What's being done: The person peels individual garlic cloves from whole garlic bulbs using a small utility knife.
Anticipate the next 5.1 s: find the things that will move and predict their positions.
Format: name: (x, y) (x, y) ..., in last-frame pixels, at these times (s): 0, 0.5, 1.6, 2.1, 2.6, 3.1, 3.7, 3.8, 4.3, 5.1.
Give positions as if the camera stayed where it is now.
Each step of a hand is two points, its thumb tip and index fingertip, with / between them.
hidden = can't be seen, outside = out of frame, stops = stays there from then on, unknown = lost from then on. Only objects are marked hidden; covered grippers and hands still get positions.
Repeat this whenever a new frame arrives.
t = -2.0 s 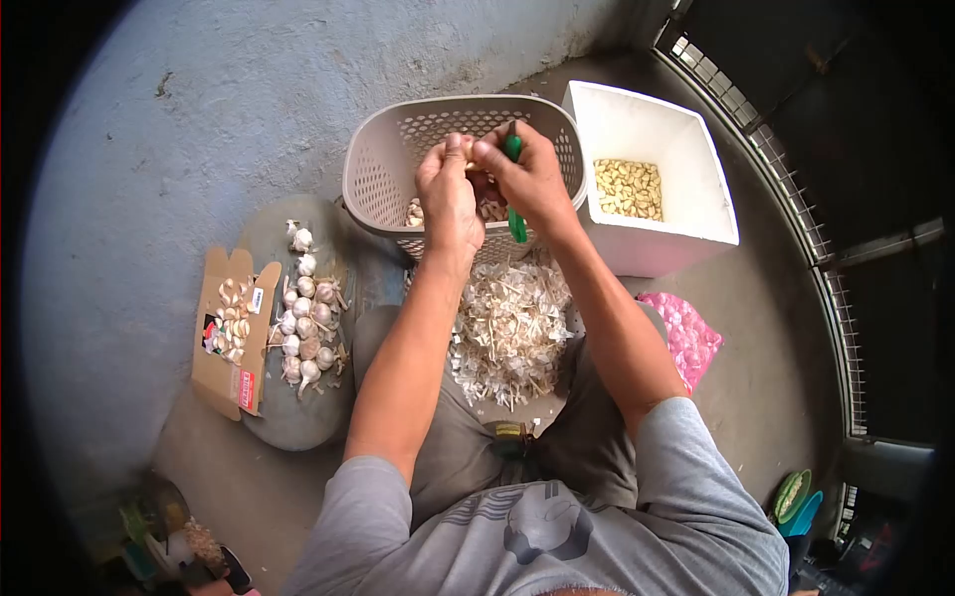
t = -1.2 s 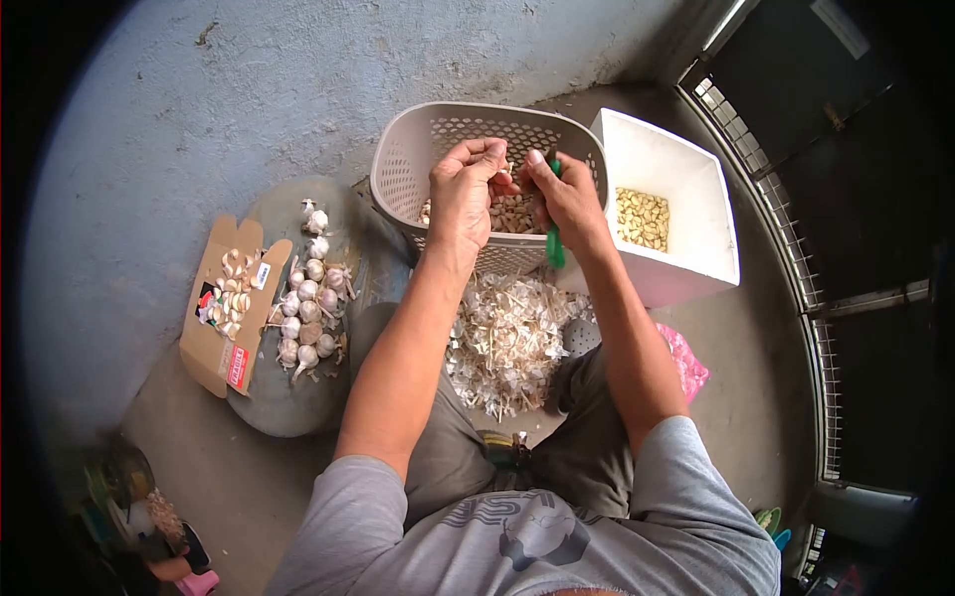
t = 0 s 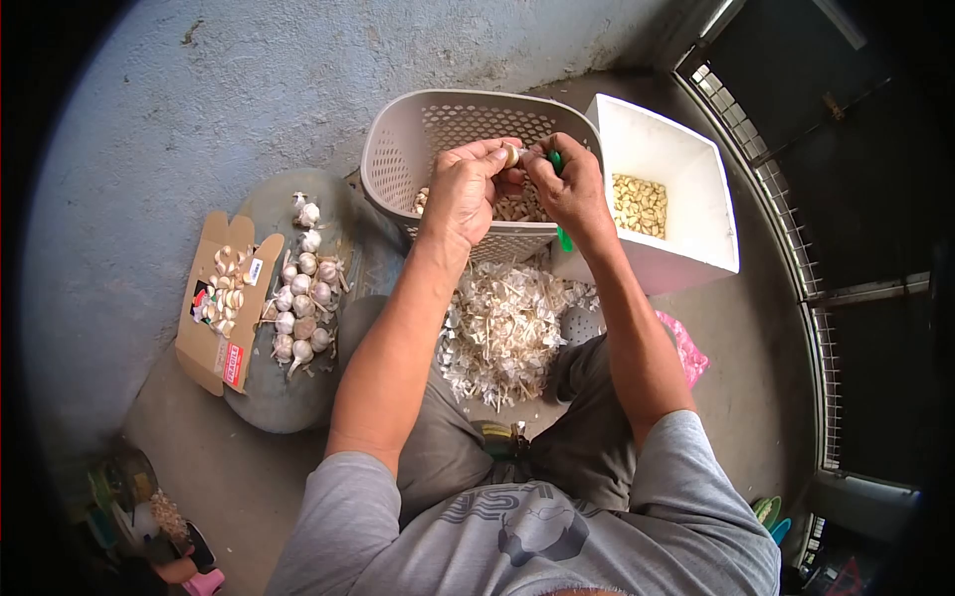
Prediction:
green utility knife: (560, 197) (589, 198) (559, 190) (577, 193) (536, 225) (525, 226) (522, 209) (565, 228) (566, 320) (533, 311)
left hand: (503, 146)/(518, 142) (514, 151)/(514, 140) (490, 154)/(494, 128) (317, 292)/(311, 271) (310, 355)/(295, 325) (279, 332)/(271, 314) (316, 349)/(297, 330) (315, 314)/(290, 293) (570, 355)/(569, 339) (537, 329)/(532, 319)
right hand: (533, 157)/(536, 162) (546, 174)/(552, 171) (550, 164)/(539, 140) (547, 183)/(537, 159) (501, 223)/(493, 213) (497, 233)/(496, 225) (510, 221)/(509, 210) (545, 186)/(531, 201) (647, 408)/(671, 376) (596, 443)/(599, 439)

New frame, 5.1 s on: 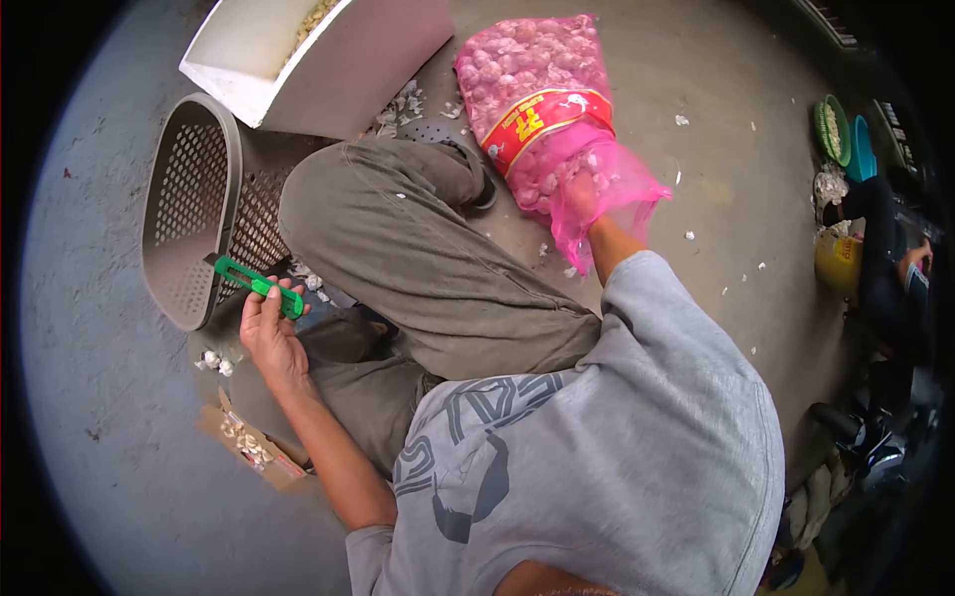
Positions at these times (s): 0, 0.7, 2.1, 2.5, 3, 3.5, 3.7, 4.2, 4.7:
green utility knife: (255, 285) (247, 282) (120, 324) (125, 336) (138, 318) (147, 318) (150, 320) (146, 329) (146, 315)
left hand: (272, 289)/(272, 278) (264, 290)/(264, 277) (118, 305)/(142, 297) (124, 314)/(142, 309) (133, 294)/(150, 288) (133, 294)/(148, 283) (137, 290)/(150, 283) (130, 299)/(143, 294) (137, 295)/(141, 284)
right hand: (559, 203)/(562, 194) (590, 202)/(580, 190) (142, 292)/(143, 280) (170, 308)/(172, 282) (157, 317)/(155, 294) (149, 301)/(151, 287) (151, 287)/(159, 269) (193, 287)/(187, 288) (159, 279)/(168, 266)

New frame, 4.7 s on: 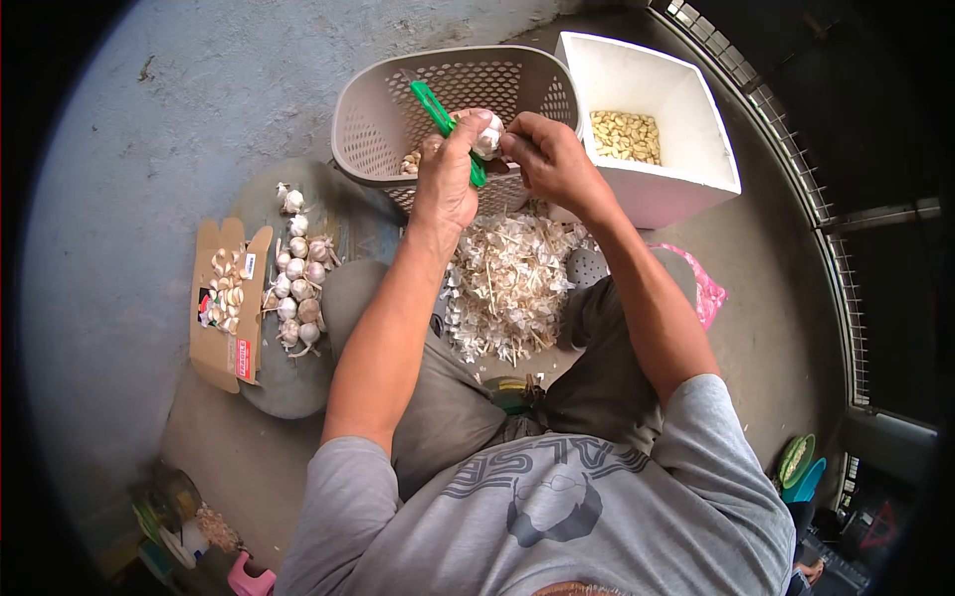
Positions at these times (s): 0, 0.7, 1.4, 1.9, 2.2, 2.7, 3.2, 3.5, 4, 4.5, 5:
green utility knife: (445, 127) (469, 123) (424, 112) (451, 125) (379, 121) (463, 132) (445, 140) (446, 138) (454, 130) (427, 131) (431, 133)
white garlic bulb: (486, 137) (508, 142) (530, 147) (497, 153) (497, 188) (507, 163) (493, 167) (493, 168) (510, 151) (473, 157) (518, 129)
left hand: (479, 114)/(483, 114) (506, 119)/(496, 135) (474, 121)/(462, 131) (487, 129)/(484, 136) (408, 96)/(413, 111) (499, 135)/(500, 144) (480, 133)/(482, 143) (481, 132)/(483, 144) (493, 123)/(499, 127) (460, 114)/(466, 120) (476, 126)/(476, 124)
right hand: (503, 142)/(512, 148) (494, 161)/(503, 124) (512, 145)/(511, 138) (498, 134)/(482, 141) (486, 185)/(478, 188) (500, 130)/(493, 131) (488, 144)/(488, 138) (489, 139)/(484, 133) (517, 114)/(500, 115) (484, 130)/(470, 132) (531, 109)/(513, 103)

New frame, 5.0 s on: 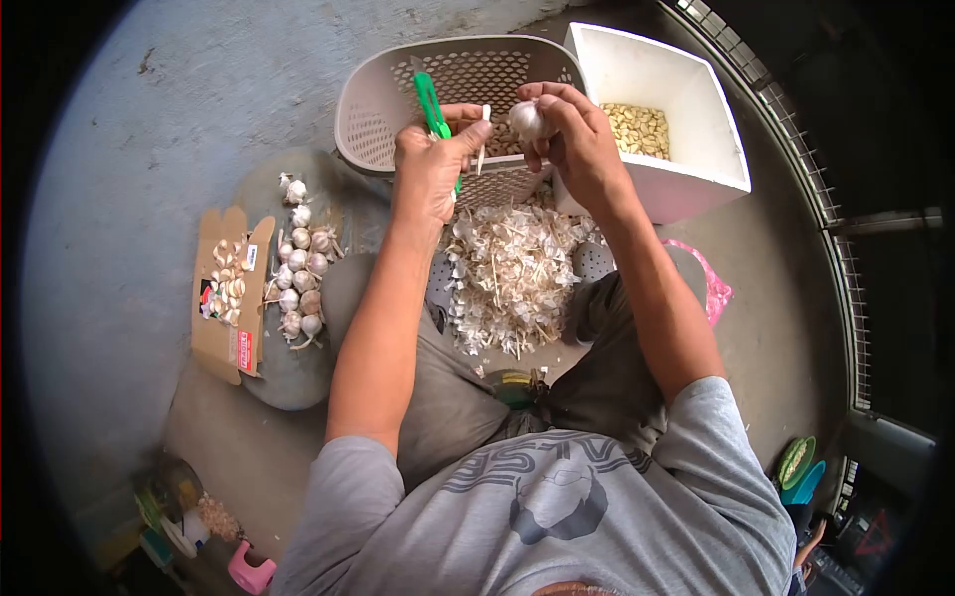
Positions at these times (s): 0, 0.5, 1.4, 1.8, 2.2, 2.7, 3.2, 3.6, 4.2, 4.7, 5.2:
green utility knife: (436, 124) (461, 122) (457, 121) (454, 129) (458, 126) (453, 127) (469, 123) (461, 121) (433, 136) (457, 127) (442, 139)
white garlic bulb: (527, 121) (506, 126) (500, 130) (500, 129) (499, 146) (491, 154) (499, 145) (498, 150) (478, 139) (498, 140) (486, 144)
left hand: (483, 117)/(483, 115) (487, 102)/(497, 122) (485, 101)/(496, 122) (474, 100)/(496, 118) (492, 108)/(498, 135) (487, 110)/(493, 133) (512, 119)/(504, 133) (502, 116)/(505, 134) (467, 104)/(477, 123) (498, 108)/(506, 124) (467, 104)/(476, 130)
right hand: (541, 100)/(521, 93) (505, 137)/(501, 108) (483, 139)/(500, 116) (492, 127)/(507, 123) (494, 138)/(514, 137) (514, 128)/(513, 136) (513, 139)/(523, 147) (513, 141)/(522, 147) (536, 121)/(532, 139) (497, 149)/(520, 149) (485, 118)/(492, 129)

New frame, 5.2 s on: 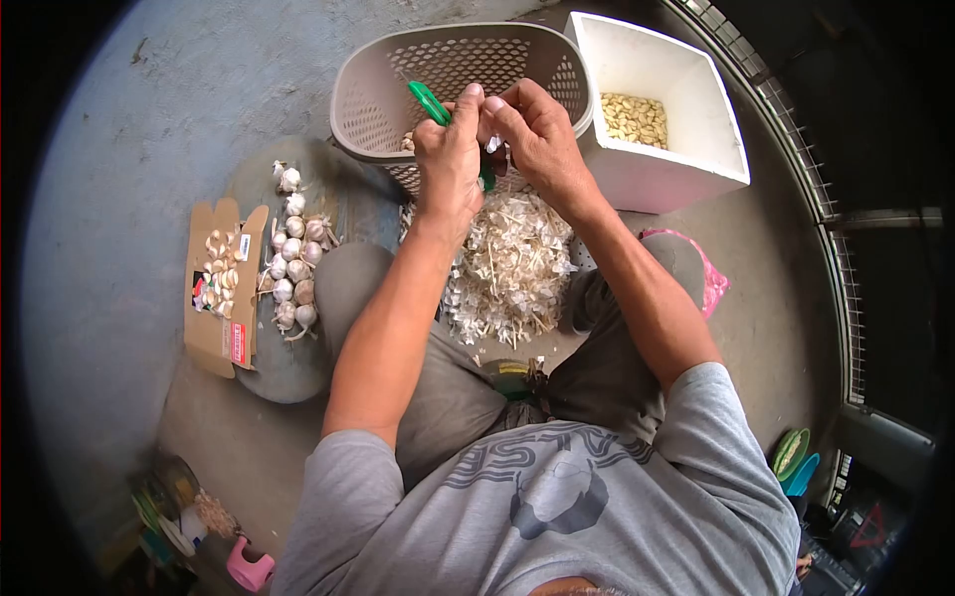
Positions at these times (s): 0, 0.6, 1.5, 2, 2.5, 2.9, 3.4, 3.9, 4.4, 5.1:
white garlic bulb: (489, 128) (487, 127) (482, 114) (480, 119) (475, 123) (478, 112) (466, 113) (467, 113) (462, 116) (476, 121)
tan garlic clove: hidden hidden hidden hidden hidden (529, 112) (504, 122) (515, 117) (531, 91) (510, 100)
left hand: (471, 87)/(479, 113) (473, 82)/(486, 112) (516, 99)/(505, 108) (506, 121)/(495, 101) (475, 103)/(482, 100) (517, 105)/(501, 93) (496, 110)/(484, 97) (501, 119)/(485, 103) (498, 113)/(482, 104) (511, 111)/(507, 111)
right hand: (489, 101)/(495, 113) (485, 111)/(502, 109) (514, 96)/(517, 97) (514, 100)/(508, 118) (492, 90)/(495, 104) (531, 88)/(527, 109) (502, 115)/(504, 107) (511, 110)/(514, 110) (534, 89)/(531, 87) (518, 97)/(506, 99)

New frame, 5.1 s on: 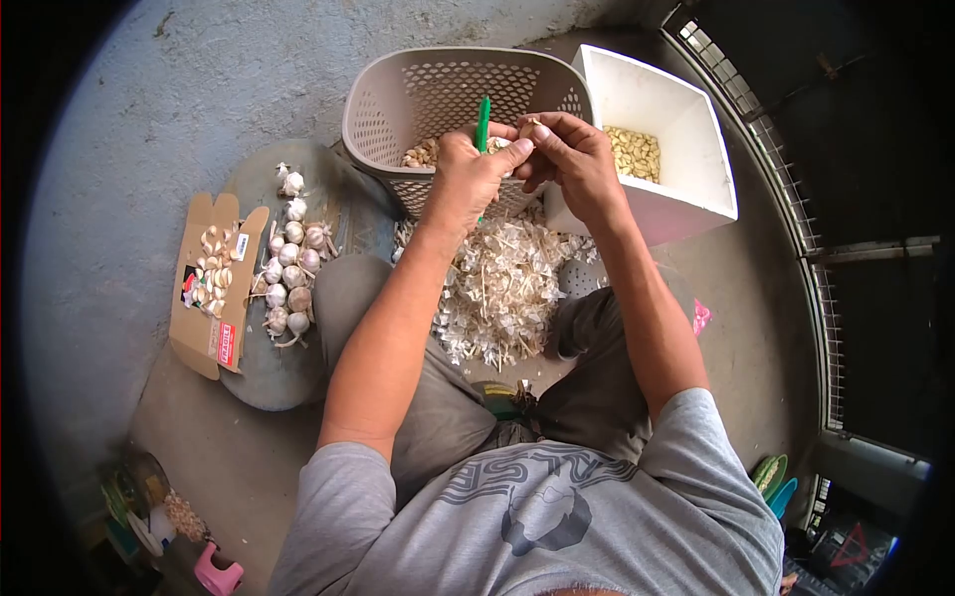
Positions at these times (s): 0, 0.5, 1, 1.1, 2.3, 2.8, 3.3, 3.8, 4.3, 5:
green utility knife: (483, 140) (488, 138) (469, 140) (466, 139) (445, 148) (459, 148) (468, 142) (471, 138) (484, 133) (485, 133)
tan garlic clove: hidden hidden hidden hidden (502, 129) (512, 129) (525, 129) (526, 146) (529, 141) (525, 147)
left hand: (532, 140)/(525, 140) (533, 137)/(527, 129) (513, 133)/(517, 132) (514, 130)/(515, 132) (486, 117)/(491, 118) (507, 128)/(507, 127) (514, 142)/(516, 143) stops
right hand: (538, 128)/(526, 128) (544, 120)/(534, 131) (522, 133)/(528, 147) (520, 128)/(525, 146) (577, 156)/(553, 136) (517, 140)/(517, 138) (531, 132)/(534, 129) (517, 157)/(523, 135) (529, 142)/(531, 127) (521, 154)/(520, 140)

